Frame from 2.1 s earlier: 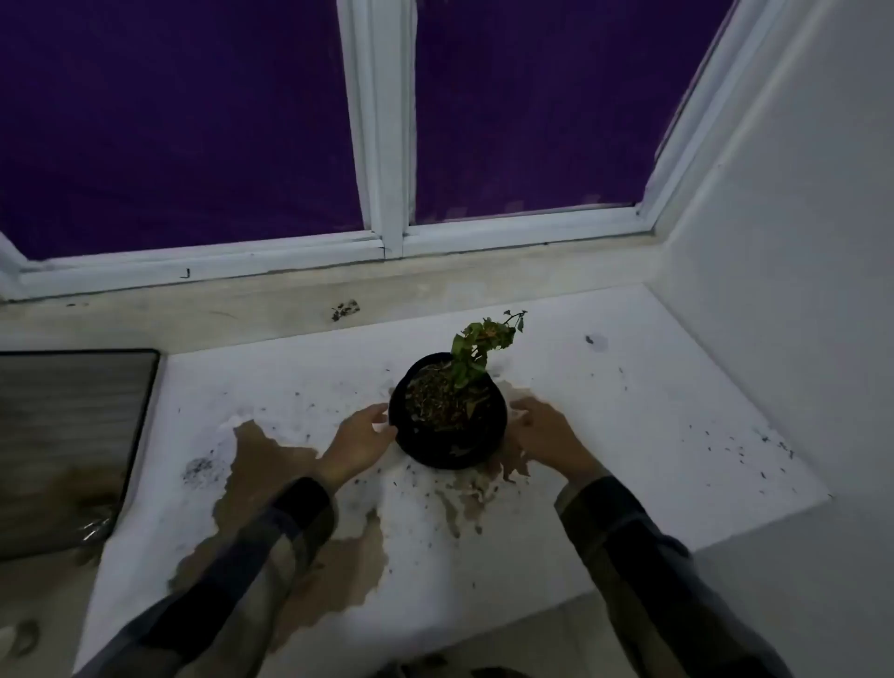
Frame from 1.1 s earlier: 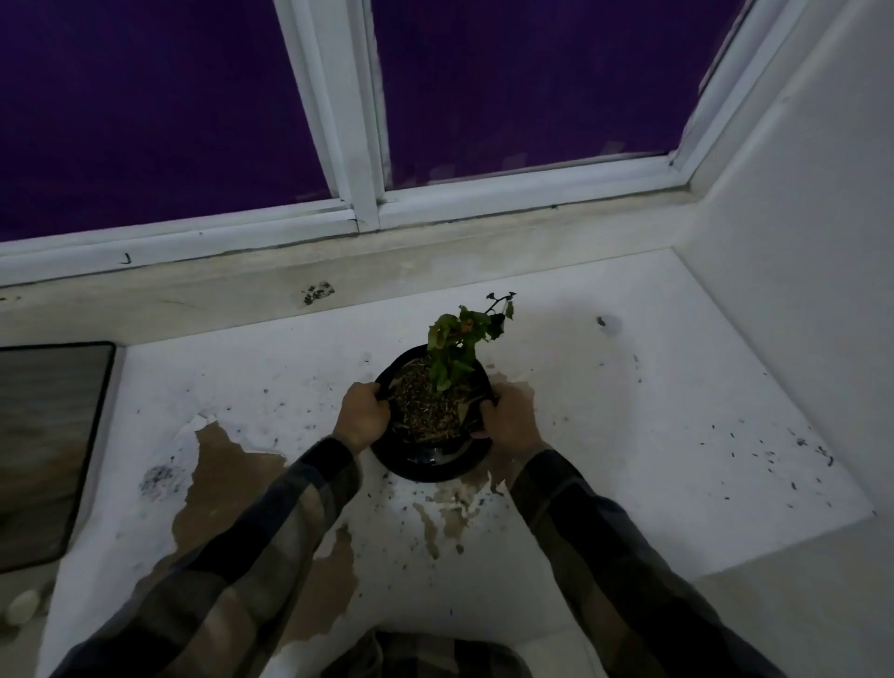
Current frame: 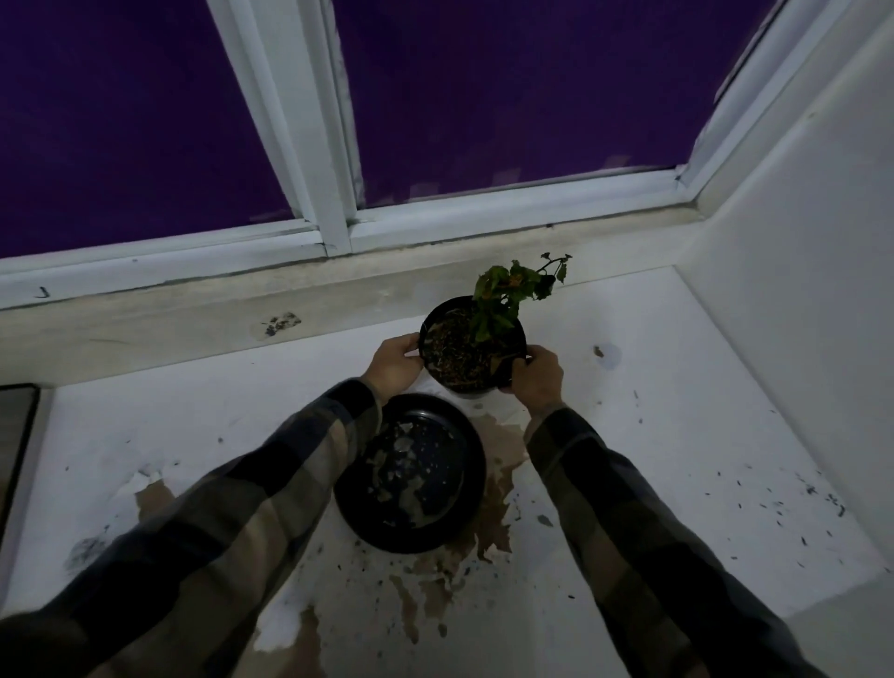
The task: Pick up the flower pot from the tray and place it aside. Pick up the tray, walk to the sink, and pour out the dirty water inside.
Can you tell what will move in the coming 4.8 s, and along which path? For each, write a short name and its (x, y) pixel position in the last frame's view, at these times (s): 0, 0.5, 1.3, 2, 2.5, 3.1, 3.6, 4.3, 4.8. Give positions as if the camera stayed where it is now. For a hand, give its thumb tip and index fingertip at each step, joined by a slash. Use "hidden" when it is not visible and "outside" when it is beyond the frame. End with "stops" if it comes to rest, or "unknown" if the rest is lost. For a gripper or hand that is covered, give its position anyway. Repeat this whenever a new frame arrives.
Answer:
round black tray: (411, 474) (411, 474) (411, 454) (310, 479) (52, 580) outside outside outside outside
left hand: (424, 361)/(429, 338) (423, 381)/(419, 353) (344, 536)/(343, 499) outside/(119, 598) outside outside outside outside outside
right hand: (517, 365)/(514, 358) (515, 387)/(526, 380) (460, 515)/(465, 502) (350, 570)/(352, 524) outside outside outside outside outside

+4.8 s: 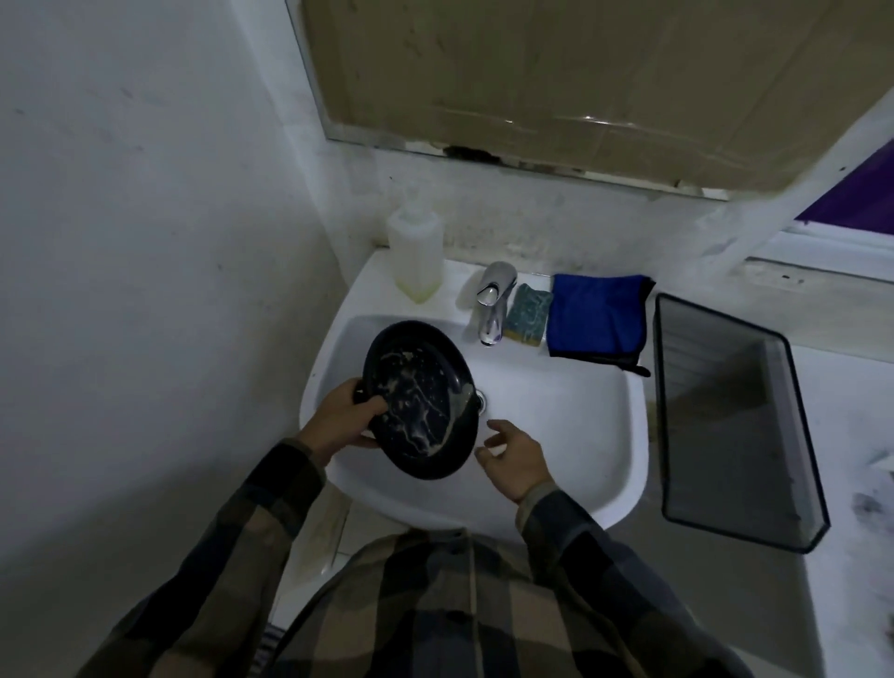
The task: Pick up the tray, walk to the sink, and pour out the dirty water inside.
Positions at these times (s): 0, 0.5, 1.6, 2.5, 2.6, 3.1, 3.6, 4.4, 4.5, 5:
round black tray: (420, 400) (457, 405) (440, 413) (442, 388) (444, 397) (436, 388) (439, 390) (435, 412) (432, 408) (441, 382)
left hand: (388, 399)/(385, 384) (445, 391)/(415, 381) (410, 406)/(398, 364) (426, 385)/(426, 357) (420, 387)/(424, 359) (404, 395)/(412, 359) (413, 396)/(417, 364) (382, 396)/(384, 362) (396, 391)/(401, 360) (388, 424)/(427, 384)
right hand: (477, 449)/(487, 424) (452, 471)/(443, 449) (455, 489)/(432, 467) (513, 491)/(509, 451) (509, 486)/(506, 443) (503, 460)/(499, 422) (502, 452)/(501, 416) (533, 410)/(529, 373) (533, 404)/(528, 370) (536, 414)/(529, 385)

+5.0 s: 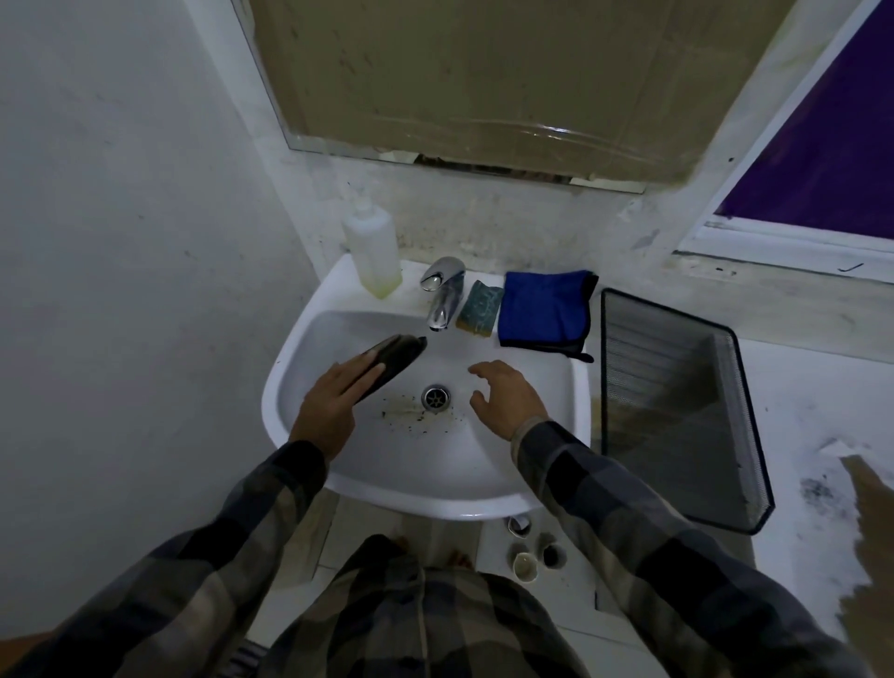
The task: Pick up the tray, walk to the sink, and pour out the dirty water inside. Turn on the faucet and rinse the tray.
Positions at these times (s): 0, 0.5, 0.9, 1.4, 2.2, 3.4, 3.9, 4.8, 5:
round black tray: (387, 362) (364, 375) (390, 401) (399, 391) (362, 389) (426, 386) (426, 388) (426, 380) (416, 379)
left hand: (338, 400)/(372, 362) (346, 405)/(397, 384) (389, 441)/(414, 400) (404, 381)/(388, 342) (366, 390)/(363, 366) (363, 364)/(393, 380) (362, 365)/(392, 384) (369, 370)/(404, 381) (360, 365)/(389, 376)
right hand: (476, 391)/(472, 367) (456, 393)/(458, 393) (441, 401)/(434, 399) (458, 400)/(449, 390) (358, 361)/(375, 351) (442, 278)/(436, 259) (453, 307)/(457, 275) (371, 415)/(381, 385) (403, 439)/(418, 424)

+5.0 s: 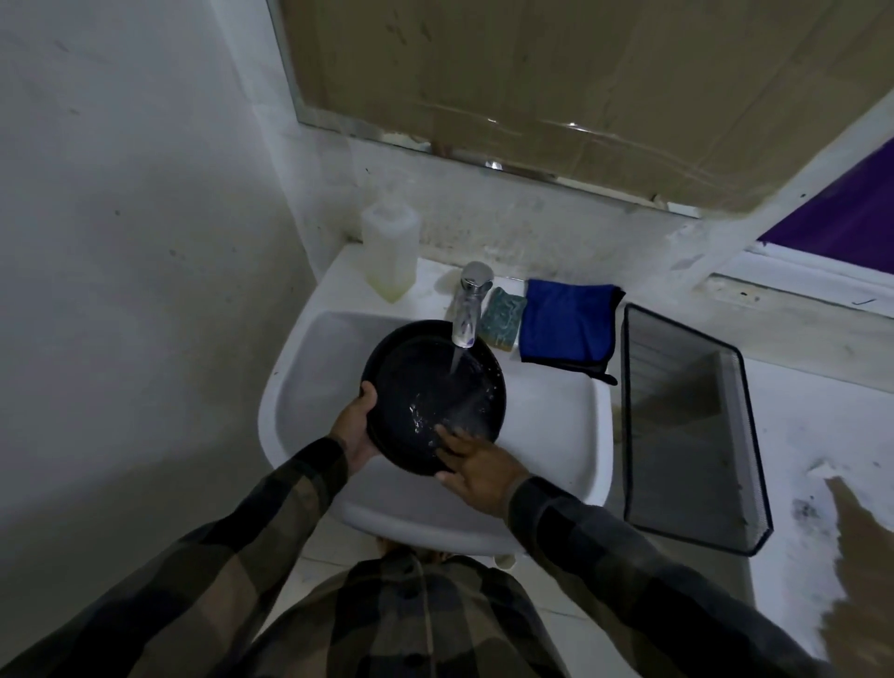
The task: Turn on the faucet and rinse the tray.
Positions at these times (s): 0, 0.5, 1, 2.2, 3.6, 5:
round black tray: (433, 397) (426, 422) (441, 415) (449, 423) (435, 434) (422, 399)
left hand: (373, 382)/(402, 391) (374, 379)/(393, 392) (378, 386)/(408, 400) (447, 440)/(428, 388) (436, 403)/(435, 348) (360, 413)/(361, 402)
right hand: (429, 472)/(434, 445) (431, 421)/(444, 382) (492, 451)/(495, 419) (504, 449)/(505, 411) (492, 441)/(484, 402) (426, 416)/(437, 375)

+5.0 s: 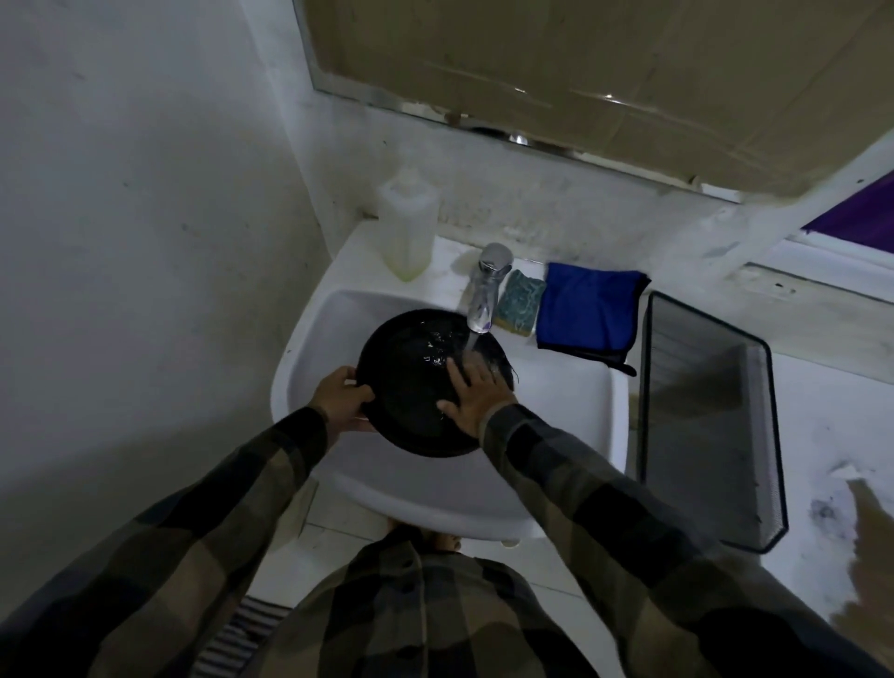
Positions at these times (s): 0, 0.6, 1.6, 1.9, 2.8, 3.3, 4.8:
round black tray: (434, 383) (415, 367) (474, 401) (461, 399) (424, 380) (422, 384) (432, 398)
left hand: (372, 394)/(373, 384) (408, 352)/(391, 359) (447, 341)/(437, 353) (412, 349)/(427, 358) (359, 358)/(373, 360) (363, 353)/(377, 356) (381, 353)/(394, 359)
right hand: (438, 400)/(451, 358) (434, 398)/(426, 381) (543, 409)/(522, 407) (512, 390)/(530, 388) (430, 410)/(429, 371) (405, 363)/(397, 332) (430, 350)/(432, 325)

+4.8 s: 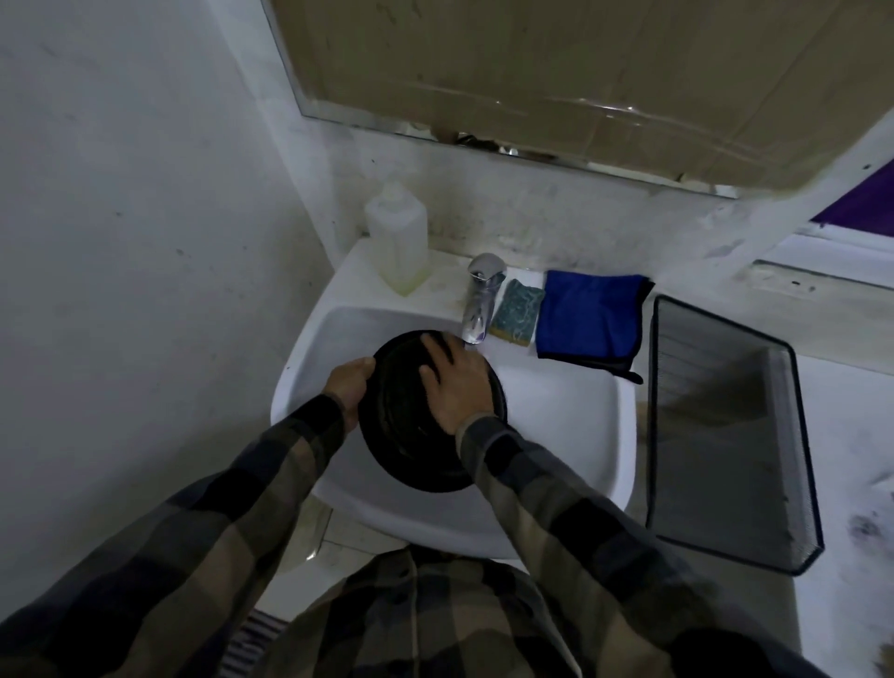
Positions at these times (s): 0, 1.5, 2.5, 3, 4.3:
round black tray: (430, 411) (426, 392) (430, 394) (444, 406) (417, 390)
left hand: (378, 367)/(391, 372) (393, 384)/(388, 375) (377, 380)/(368, 358) (469, 429)/(484, 385) (361, 379)/(356, 361)
right hand: (425, 363)/(429, 338) (426, 432)/(424, 423) (487, 423)/(483, 396) (503, 415)/(496, 384) (479, 430)/(480, 402)

